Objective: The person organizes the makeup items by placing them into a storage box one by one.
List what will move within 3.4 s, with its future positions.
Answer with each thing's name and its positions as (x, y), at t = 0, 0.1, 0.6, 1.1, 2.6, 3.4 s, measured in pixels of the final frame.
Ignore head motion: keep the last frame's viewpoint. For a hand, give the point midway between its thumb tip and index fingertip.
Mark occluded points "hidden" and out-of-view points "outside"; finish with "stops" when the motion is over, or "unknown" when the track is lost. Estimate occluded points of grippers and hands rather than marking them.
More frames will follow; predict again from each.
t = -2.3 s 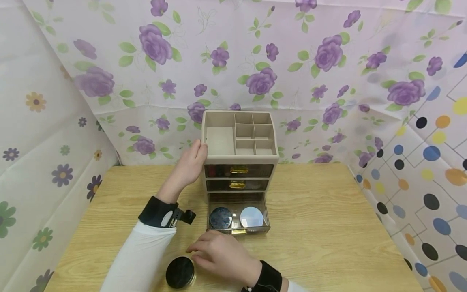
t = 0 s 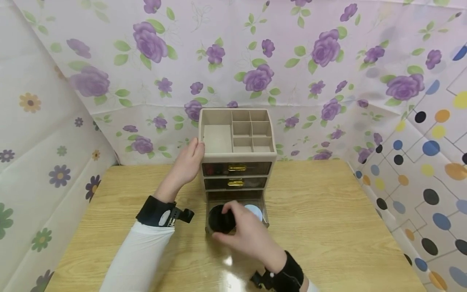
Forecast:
round black-lidded cosmetic jar: (222, 220) (231, 212) (241, 204) (237, 201) stops
right hand: (215, 222) (224, 214) (234, 203) (232, 203) (225, 239) (232, 230)

